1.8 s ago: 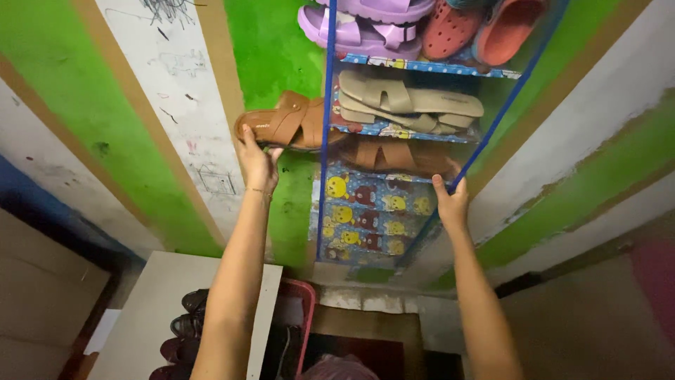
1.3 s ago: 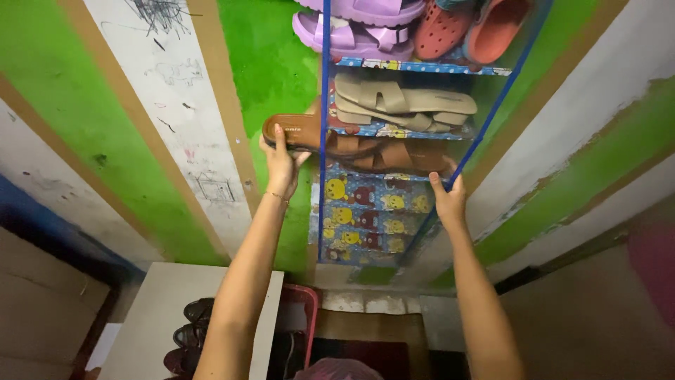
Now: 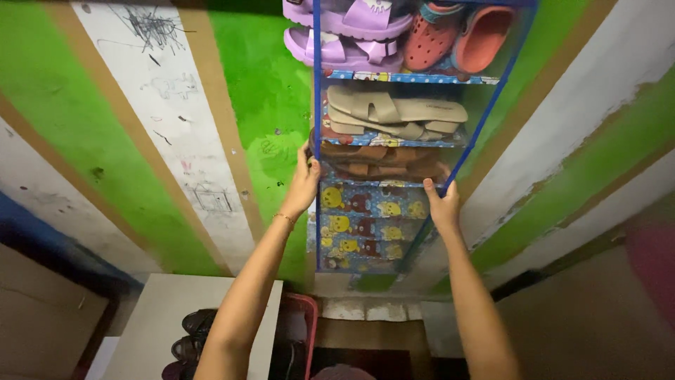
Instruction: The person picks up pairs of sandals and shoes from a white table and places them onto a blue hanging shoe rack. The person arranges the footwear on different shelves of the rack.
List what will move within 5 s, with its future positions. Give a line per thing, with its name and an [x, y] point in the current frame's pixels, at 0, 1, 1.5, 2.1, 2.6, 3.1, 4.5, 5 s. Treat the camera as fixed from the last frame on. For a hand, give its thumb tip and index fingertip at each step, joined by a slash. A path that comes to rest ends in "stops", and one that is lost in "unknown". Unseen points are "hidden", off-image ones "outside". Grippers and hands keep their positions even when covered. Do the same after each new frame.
left hand: [316, 157]/[312, 140] [333, 166]/[319, 140] [348, 175]/[333, 141] [348, 184]/[324, 138] [348, 183]/[324, 140] [348, 185]/[322, 144] [327, 148]/[325, 146] [332, 151]/[324, 146]
right hand: [427, 180]/[443, 170] [423, 185]/[442, 173] [429, 186]/[445, 187] [460, 165]/[464, 144] [459, 139]/[456, 136] [444, 149]/[442, 155] [448, 152]/[448, 150] [447, 161]/[449, 156]

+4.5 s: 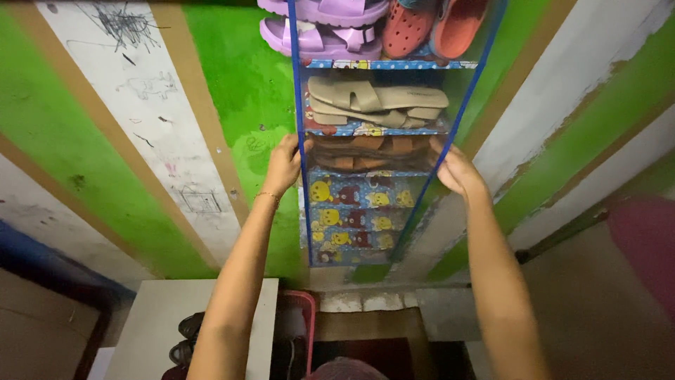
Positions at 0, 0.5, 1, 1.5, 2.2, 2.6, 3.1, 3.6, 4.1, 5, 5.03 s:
left hand: [311, 143]/[309, 141] [316, 146]/[308, 141] [317, 145]/[306, 134] [313, 147]/[301, 144] [320, 158]/[302, 141] [289, 145]/[302, 131] [319, 153]/[306, 134] [322, 154]/[306, 142] [327, 155]/[308, 138] [325, 218]/[295, 203] [325, 225]/[296, 209]
right hand: [432, 141]/[431, 138] [431, 150]/[433, 144] [429, 141]/[429, 140] [425, 143]/[425, 144] [424, 139]/[416, 142] [428, 141]/[420, 143] [438, 142]/[426, 144] [429, 141]/[432, 144] [429, 143]/[434, 145] [407, 230]/[425, 216] [406, 235]/[423, 221]

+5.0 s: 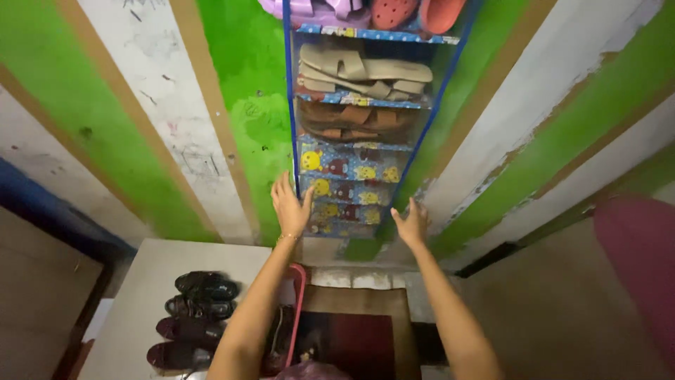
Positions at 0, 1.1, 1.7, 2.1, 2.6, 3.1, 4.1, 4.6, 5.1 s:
dark purple flat shoe: [182, 357] [182, 357] [182, 357] [182, 357] [181, 364] [191, 370] [191, 320] [216, 342] [263, 328]
left hand: [314, 190]/[288, 173] [301, 264]/[295, 264] [197, 303]/[186, 297] [188, 338]/[178, 338] [180, 365]/[161, 368] outside [155, 363]/[154, 353] [182, 335]/[184, 321] [239, 319]/[244, 298]
right hand: [392, 209]/[411, 198] [349, 248]/[340, 242] [250, 282]/[251, 275] [216, 316]/[213, 313] [191, 354]/[185, 353] [196, 362]/[182, 357] [208, 323]/[213, 315] [210, 329]/[202, 315] [243, 321]/[247, 298]

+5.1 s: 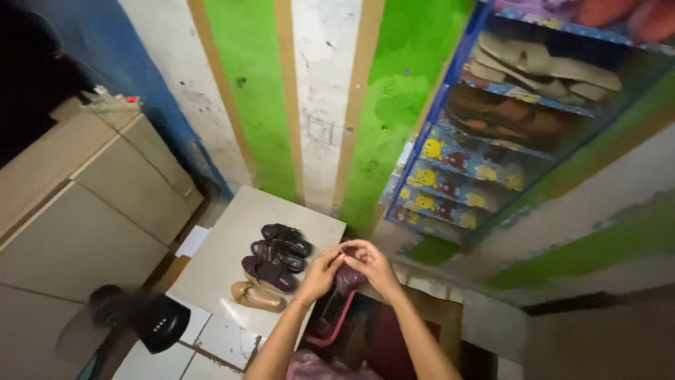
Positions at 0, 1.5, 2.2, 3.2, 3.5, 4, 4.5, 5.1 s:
dark purple flat shoe: [350, 274] [413, 260] [424, 265] [425, 264] [422, 262] [418, 246] [400, 238] [405, 244]
left hand: [345, 256]/[351, 241] [418, 236]/[420, 239] [426, 242]/[426, 241] [420, 243]/[420, 245] [417, 241]/[417, 243] [421, 236]/[429, 261] [414, 253]/[409, 245] [413, 250]/[415, 248]
right hand: [343, 260]/[348, 244] [425, 244]/[426, 230] [440, 243]/[437, 240] [441, 251]/[439, 244] [435, 247]/[436, 241] [424, 284]/[426, 278] [449, 257]/[447, 253] [437, 256]/[437, 251]

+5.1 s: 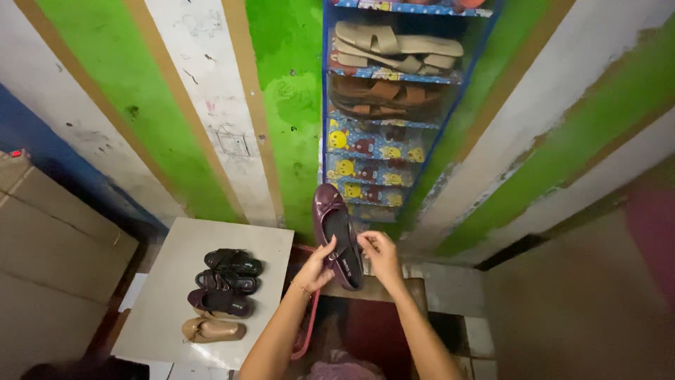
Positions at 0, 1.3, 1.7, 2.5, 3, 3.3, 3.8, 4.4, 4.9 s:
dark purple flat shoe: [337, 235] [385, 212] [419, 202] [483, 166] [446, 141] [425, 137] [400, 136] [391, 135] [385, 134]
left hand: [340, 240]/[343, 237] [347, 202]/[346, 212] [378, 186]/[375, 191] [366, 147]/[331, 140] [353, 151]/[330, 142] [351, 152]/[329, 143] [346, 154]/[330, 144] [355, 143]/[332, 134] [360, 142]/[342, 126]
right hand: [361, 239]/[361, 235] [436, 221]/[433, 213] [469, 205]/[460, 200] [529, 184]/[521, 186] [493, 144]/[493, 149] [473, 132]/[466, 135] [435, 146]/[448, 140] [413, 156]/[429, 143] [415, 163]/[427, 150]

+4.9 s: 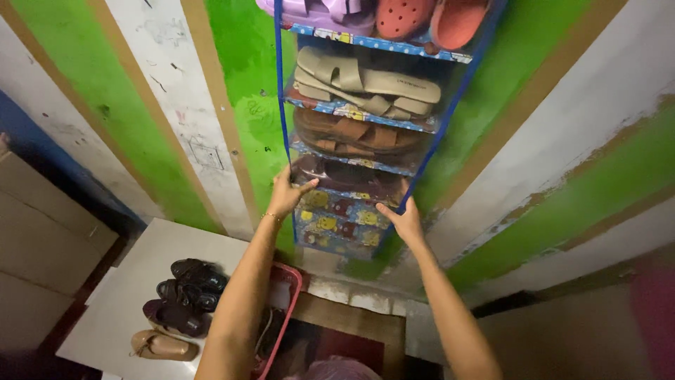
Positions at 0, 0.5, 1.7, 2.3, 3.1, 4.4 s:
left hand: [318, 183]/[303, 161] [310, 170]/[301, 165] [303, 182]/[298, 175] [302, 207]/[286, 191] [244, 270]/[227, 243] [137, 350]/[111, 343]
right hand: [383, 210]/[403, 196] [382, 198]/[405, 183] [391, 197]/[403, 201] [374, 234]/[407, 209] [279, 270]/[297, 242] [158, 328]/[162, 307]

